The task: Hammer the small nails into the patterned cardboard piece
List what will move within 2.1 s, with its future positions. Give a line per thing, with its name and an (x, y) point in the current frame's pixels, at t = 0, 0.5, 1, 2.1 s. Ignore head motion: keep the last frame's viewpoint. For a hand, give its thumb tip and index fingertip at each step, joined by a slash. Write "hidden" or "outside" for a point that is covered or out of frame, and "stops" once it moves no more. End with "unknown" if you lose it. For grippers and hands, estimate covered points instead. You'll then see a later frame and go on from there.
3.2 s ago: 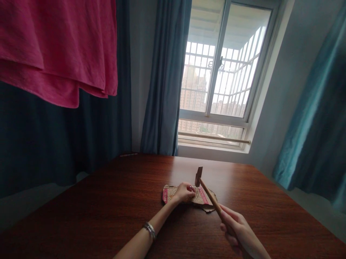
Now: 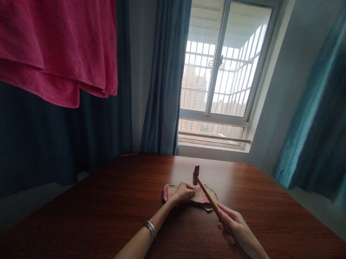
hammer with wooden handle: (209, 197) (208, 197) (209, 198) (219, 197)
right hand: (218, 208)/(213, 202) (217, 208)/(212, 202) (220, 210)/(214, 203) (229, 213)/(224, 204)

